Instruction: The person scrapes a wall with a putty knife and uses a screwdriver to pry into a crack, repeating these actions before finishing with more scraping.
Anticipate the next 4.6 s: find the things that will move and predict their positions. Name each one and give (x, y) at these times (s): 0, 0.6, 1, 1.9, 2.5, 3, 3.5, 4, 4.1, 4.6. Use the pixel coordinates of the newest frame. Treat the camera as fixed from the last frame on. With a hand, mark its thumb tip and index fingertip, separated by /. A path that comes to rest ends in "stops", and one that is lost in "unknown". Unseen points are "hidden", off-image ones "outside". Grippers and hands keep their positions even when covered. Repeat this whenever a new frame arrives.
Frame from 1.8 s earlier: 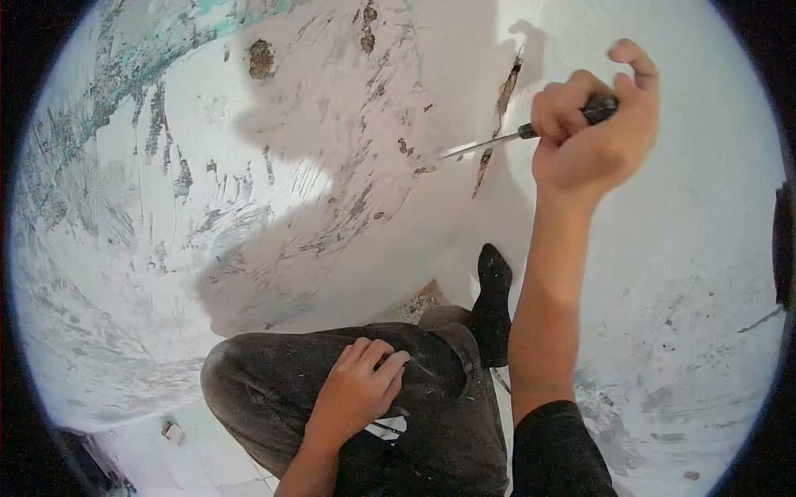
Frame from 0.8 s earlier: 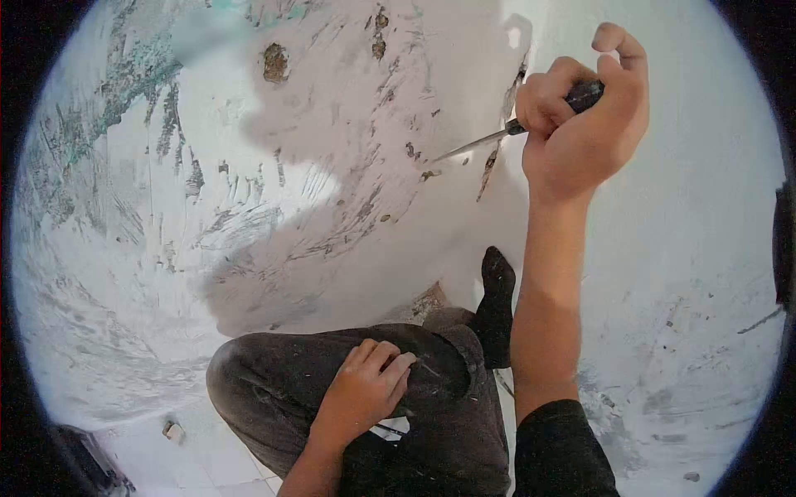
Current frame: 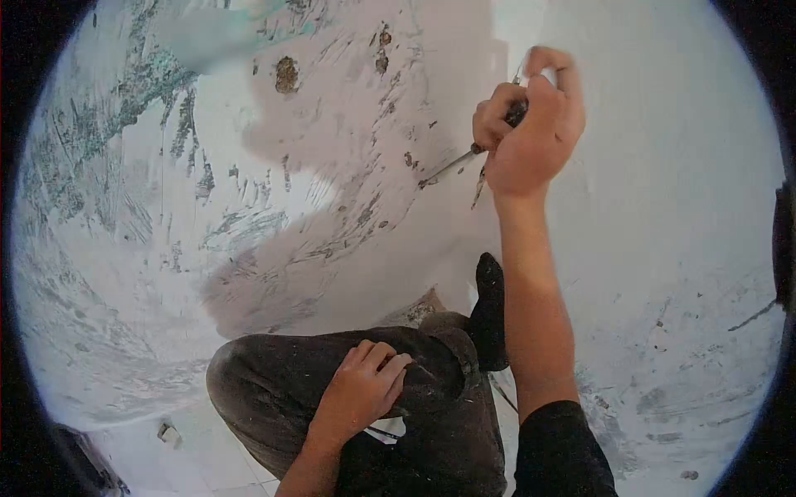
putty knife with black handle: (474, 150) (481, 141) (470, 155) (467, 162) (474, 304) (514, 350) (425, 382) outside outside (314, 471)
left hand: (400, 376)/(405, 360) (401, 375)/(406, 359) (400, 376)/(406, 360) (400, 377)/(406, 359) (400, 373)/(406, 359) (435, 381)/(430, 332) (374, 348)/(377, 333) outside/(319, 496) outside (251, 454)/(283, 436)
right hand: (538, 70)/(520, 64) (560, 65)/(547, 64) (536, 78)/(520, 69) (509, 82)/(502, 76) (489, 292)/(479, 279) (594, 362)/(585, 359) (452, 406)/(453, 385) outside/(438, 472) outside/(427, 473) (351, 486)/(345, 456)

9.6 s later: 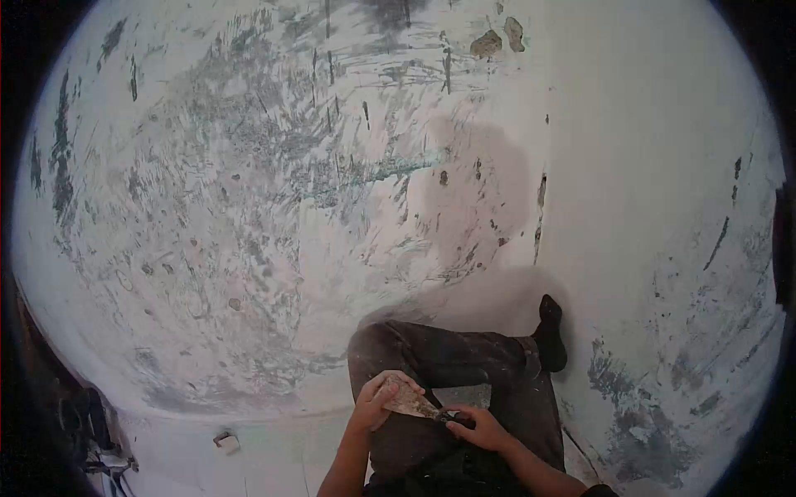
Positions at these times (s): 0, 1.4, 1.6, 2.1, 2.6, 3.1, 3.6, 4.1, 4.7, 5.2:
putty knife with black handle: (425, 409) (432, 401) (446, 390) (455, 385) (492, 404) (547, 429) hidden hidden hidden hidden
left hand: (395, 384)/(406, 378) (400, 384)/(404, 355) (402, 383)/(404, 355) (404, 381)/(402, 356) (443, 394)/(438, 370) (486, 425)/(483, 424) (486, 423)/(486, 423) (488, 425)/(488, 426) (488, 425)/(488, 427) (497, 430)/(496, 430)
right hand: (446, 423)/(441, 411) (450, 421)/(449, 396) (460, 413)/(459, 390) (472, 403)/(479, 378) (538, 401)/(532, 378) (598, 398)/(566, 409) unknown

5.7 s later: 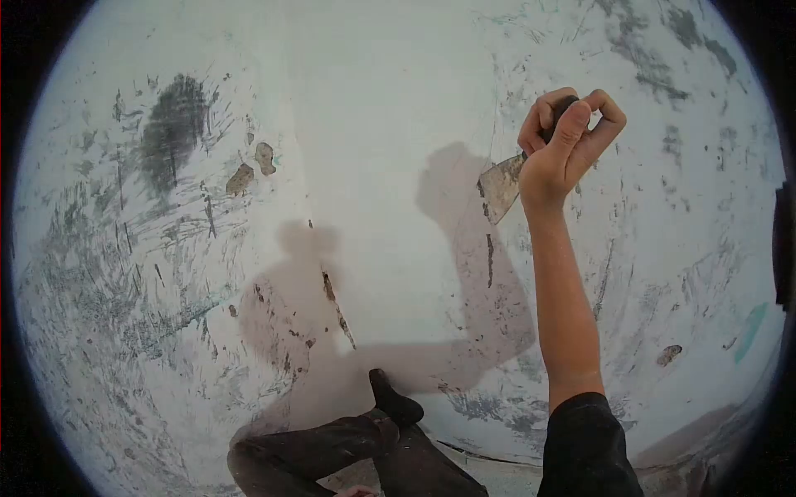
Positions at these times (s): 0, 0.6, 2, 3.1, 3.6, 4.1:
putty knife with black handle: (522, 162) (529, 153) (547, 162) (528, 151) (535, 148) (543, 143)
right hand: (587, 103)/(581, 104) (615, 116)/(597, 97) (581, 119)/(622, 115) (539, 106)/(597, 90) (555, 101)/(606, 94) (562, 100)/(620, 93)

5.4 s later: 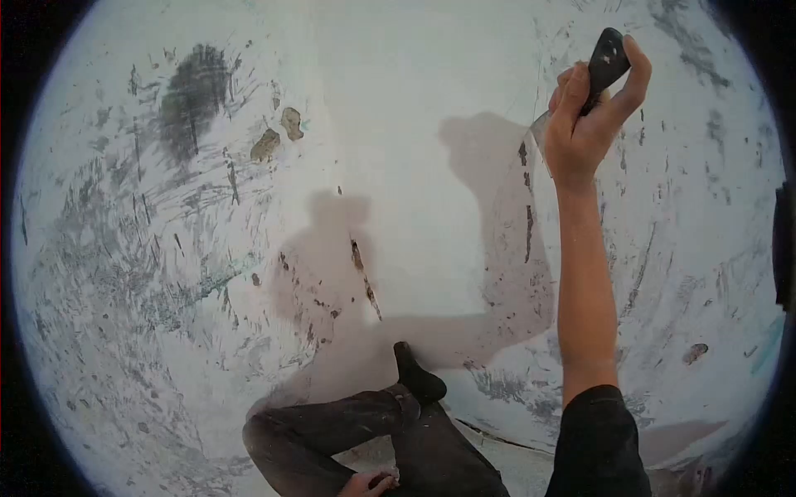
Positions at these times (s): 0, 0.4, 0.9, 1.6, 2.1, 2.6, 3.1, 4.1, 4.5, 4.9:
putty knife with black handle: (575, 102) (599, 112) (574, 111) (587, 109) (555, 102) (599, 107) (563, 101) (602, 101) (563, 103) (566, 101)
right hand: (581, 72)/(626, 53) (616, 69)/(667, 61) (584, 64)/(627, 54) (608, 59)/(660, 50) (555, 55)/(602, 29) (621, 56)/(678, 45) (569, 51)/(611, 21) (612, 50)/(663, 33) (571, 52)/(610, 27) (570, 56)/(612, 29)

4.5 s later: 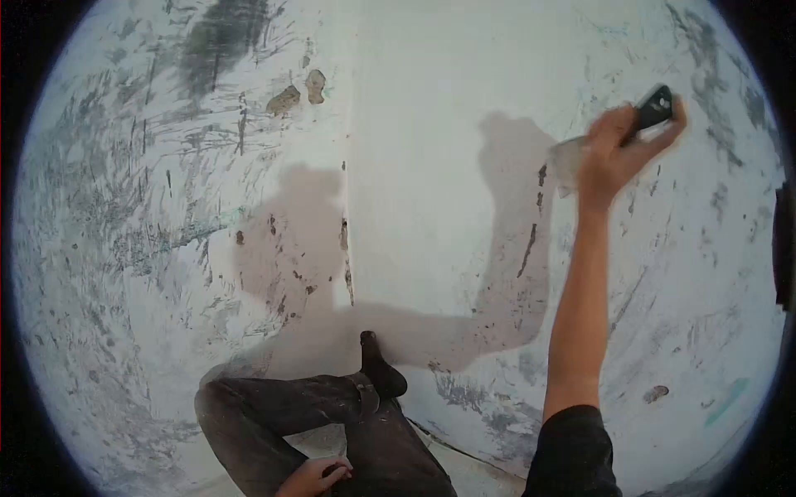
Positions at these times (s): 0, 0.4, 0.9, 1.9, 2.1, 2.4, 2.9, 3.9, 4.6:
putty knife with black handle: (604, 142) (609, 141) (609, 152) (604, 145) (623, 156) (617, 153) (633, 146) (597, 149) (621, 156)
right hand: (624, 101)/(665, 93) (624, 105)/(668, 96) (627, 118)/(676, 115) (620, 108)/(663, 92) (635, 114)/(680, 104) (636, 121)/(681, 114) (658, 114)/(701, 110) (617, 112)/(658, 101) (646, 122)/(691, 121)

